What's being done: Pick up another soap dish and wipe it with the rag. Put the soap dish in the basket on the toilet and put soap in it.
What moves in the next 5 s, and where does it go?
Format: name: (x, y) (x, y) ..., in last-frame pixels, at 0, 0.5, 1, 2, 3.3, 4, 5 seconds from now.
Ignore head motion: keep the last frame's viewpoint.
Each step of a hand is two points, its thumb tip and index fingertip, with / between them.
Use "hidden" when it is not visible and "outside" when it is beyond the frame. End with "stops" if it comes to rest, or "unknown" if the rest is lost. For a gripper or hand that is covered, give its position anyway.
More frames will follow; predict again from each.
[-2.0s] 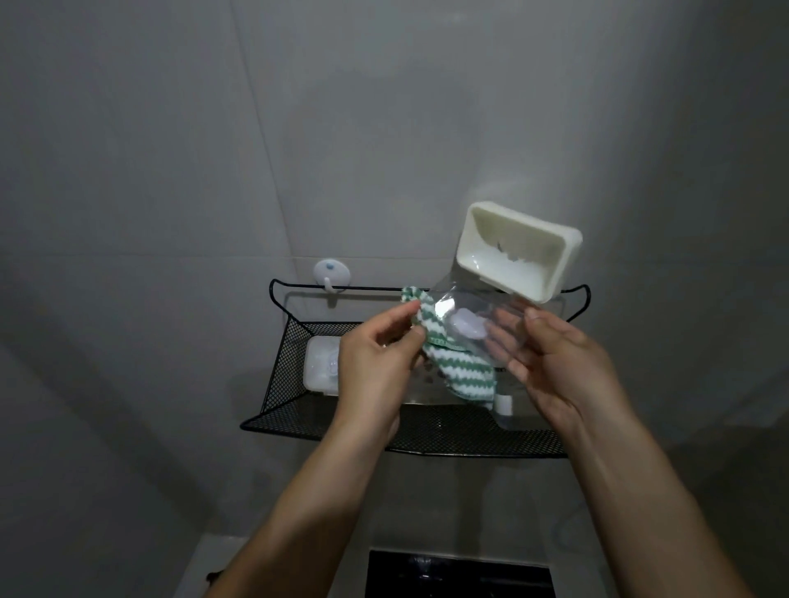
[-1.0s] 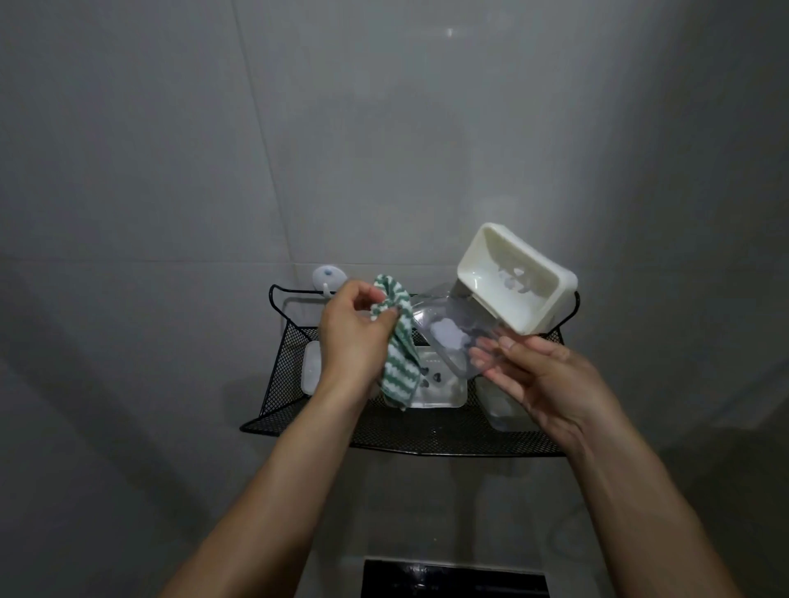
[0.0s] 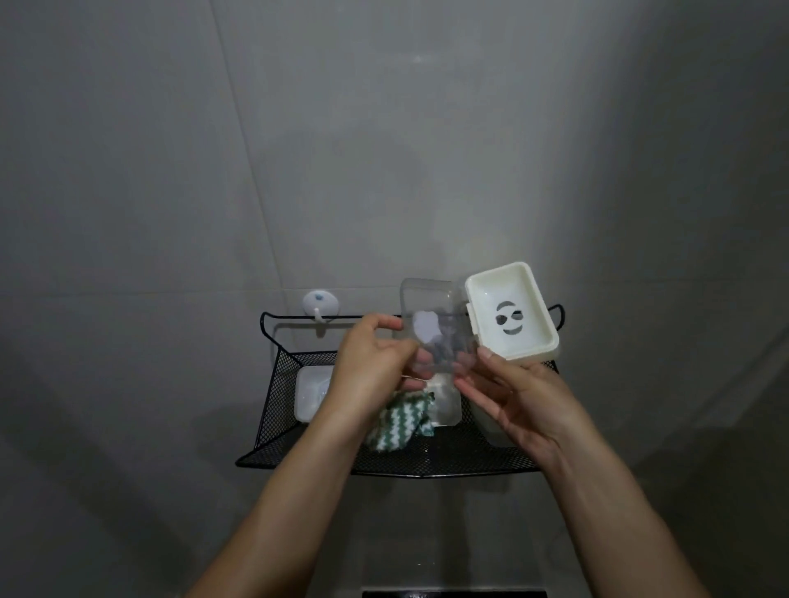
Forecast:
cream soap dish with clear hinged lid: (481, 319) (423, 364) (398, 345) (160, 514) hidden hidden hidden
left hand: (409, 349)/(406, 327) (360, 312)/(378, 305) (352, 369)/(331, 314) outside/(17, 563) unknown
right hand: (474, 353)/(466, 348) (483, 361)/(476, 360) (432, 376)/(436, 330) (240, 472)/(199, 425) unknown

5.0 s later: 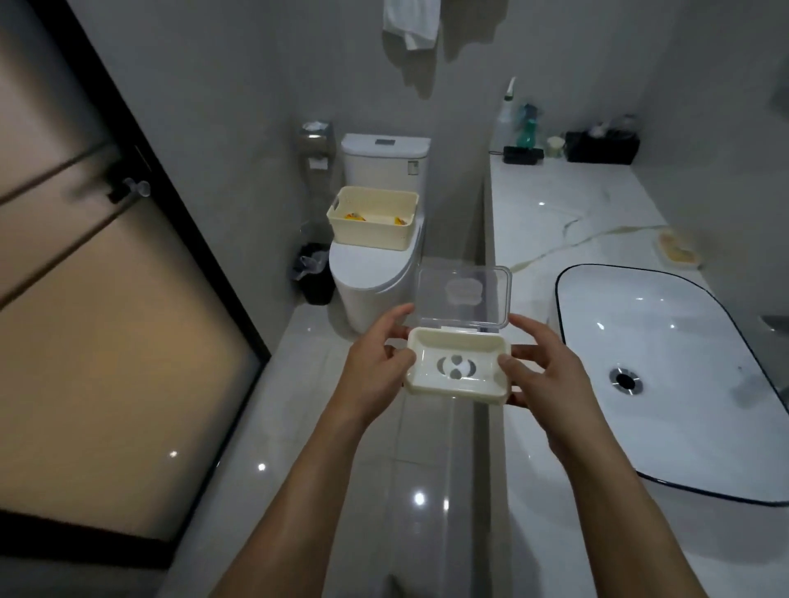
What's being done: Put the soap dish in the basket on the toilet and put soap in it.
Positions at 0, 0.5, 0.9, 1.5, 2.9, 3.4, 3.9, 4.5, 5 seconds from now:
cream soap dish with clear hinged lid: (460, 342) (392, 260) (363, 204) (350, 175) (374, 252) (373, 243) stops
left hand: (405, 354)/(412, 306) (355, 276)/(361, 243) (337, 218)/(341, 196) (331, 188)/(337, 171) (358, 260)/(363, 252) (352, 252)/(354, 244) (359, 207)/(361, 202) (369, 227)/(368, 233) (369, 216)/(367, 213)
right hand: (505, 353)/(510, 310) (424, 271)/(431, 243) (389, 212)/(392, 193) (370, 189)/(375, 175) (386, 265)/(389, 261) (395, 255)/(398, 251) (409, 203)/(408, 201) (383, 226)/(388, 228) (380, 217)/(385, 216)

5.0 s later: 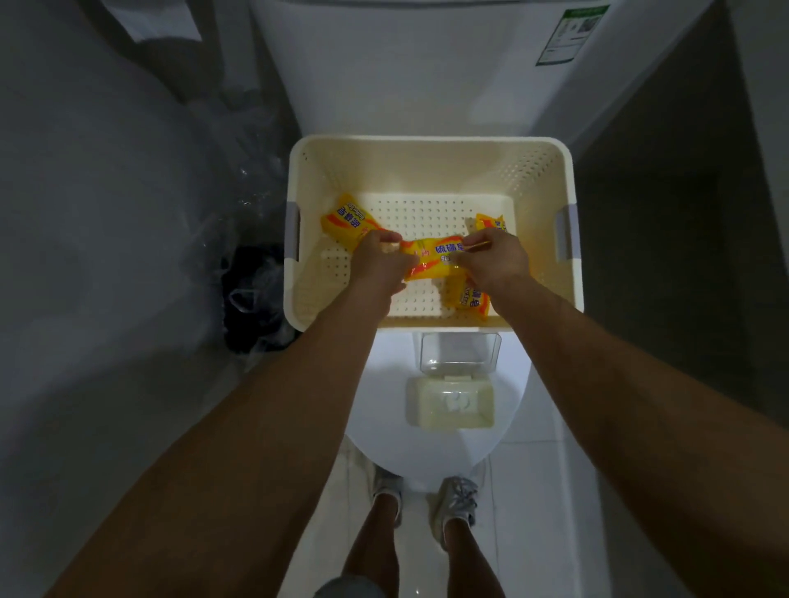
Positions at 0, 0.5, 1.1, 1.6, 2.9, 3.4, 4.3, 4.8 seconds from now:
cream soap dish with clear hinged lid: (456, 387) (456, 387) (456, 387) (456, 387) (456, 387) (462, 398) (461, 421) (469, 418)
yellow wrapped soap bar: (433, 258) (493, 297) (488, 408) (461, 408) (461, 413) (461, 413) (459, 418) (467, 415)
left hand: (419, 261)/(403, 239) (465, 302)/(446, 274) (463, 408)/(449, 392) (436, 401)/(428, 391) (421, 375)/(411, 361) (420, 372)/(409, 363) (425, 415)/(422, 410) (436, 418)/(423, 405)
right hand: (449, 254)/(463, 244) (507, 303)/(523, 283) (501, 413)/(523, 407) (478, 410)/(488, 400) (506, 377)/(511, 357) (508, 379)/(507, 355) (503, 416)/(502, 403) (491, 424)/(502, 419)

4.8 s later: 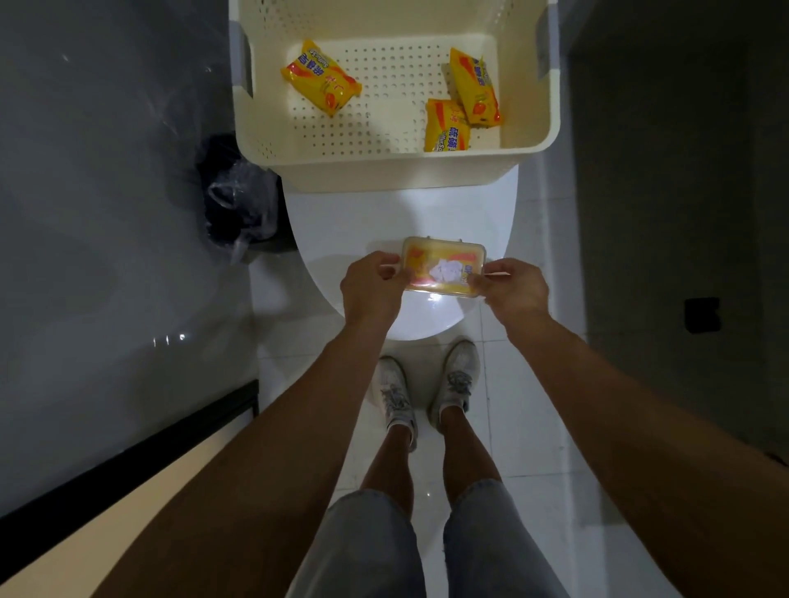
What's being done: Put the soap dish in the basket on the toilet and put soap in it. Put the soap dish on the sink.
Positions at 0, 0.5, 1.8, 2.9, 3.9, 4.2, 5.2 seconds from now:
cream soap dish with clear hinged lid: (443, 266) (665, 83) hidden outside outside outside outside
yellow wrapped soap bar: (443, 268) (572, 133) hidden outside outside outside outside
left hand: (410, 268)/(398, 260) (526, 124)/(510, 82) unknown
right hand: (467, 277)/(480, 273) (625, 168)/(643, 154) unknown

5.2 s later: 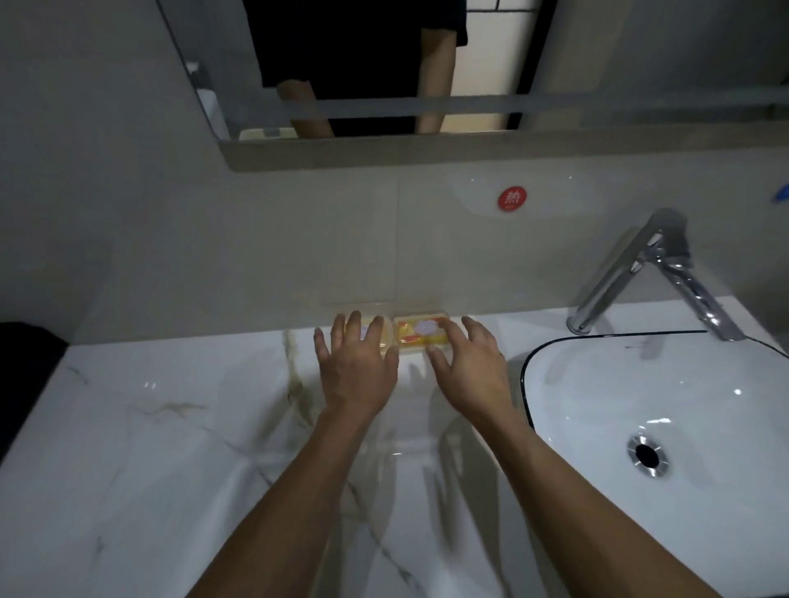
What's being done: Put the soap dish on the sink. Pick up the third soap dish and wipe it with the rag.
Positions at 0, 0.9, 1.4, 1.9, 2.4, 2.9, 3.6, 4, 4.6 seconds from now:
left hand: (390, 344)/(376, 316) (720, 448)/(661, 373) outside unknown
right hand: (433, 344)/(444, 317) outside outside unknown

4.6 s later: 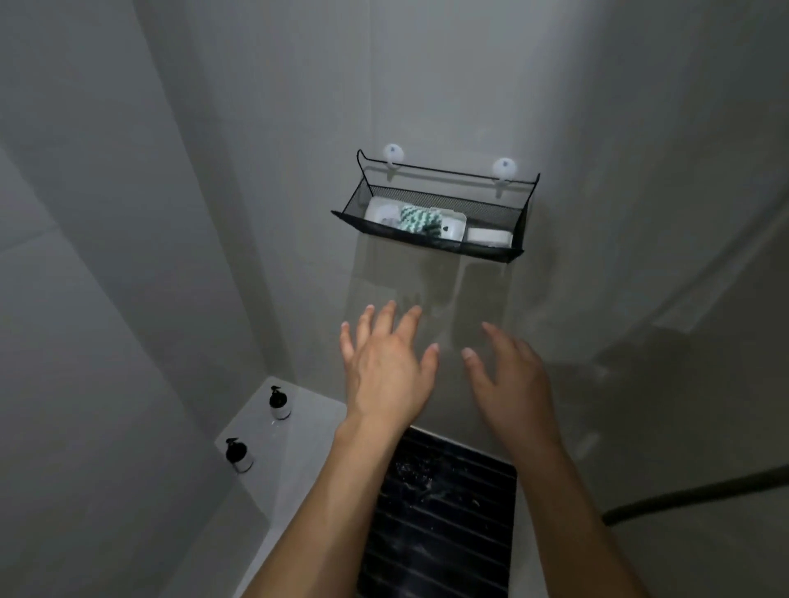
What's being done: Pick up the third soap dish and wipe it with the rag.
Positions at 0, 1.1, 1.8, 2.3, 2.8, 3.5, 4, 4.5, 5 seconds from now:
green and white zigzag rag: (419, 222) (426, 215) (418, 216) (413, 216) (421, 218) (457, 164) (437, 170) (452, 163) (441, 170)
white soap dish with labeled lid: (489, 242) (477, 237) (472, 211) (462, 201) (472, 210) (455, 206) (459, 190) (451, 202) (479, 182)
left hand: (434, 340)/(415, 300) (427, 222)/(428, 206) (454, 221)/(462, 196) (458, 194)/(457, 191) (416, 231)/(425, 216) (464, 171)/(471, 162) (439, 178)/(448, 167) (463, 169)/(473, 165) (448, 179)/(455, 166)
right hand: (468, 353)/(485, 327) (463, 241)/(481, 223) (467, 211)/(478, 212) (473, 203)/(476, 191) (487, 202)/(492, 202) (464, 186)/(468, 189) (471, 180)/(475, 182) (463, 188)/(469, 180) (490, 174)/(492, 172)

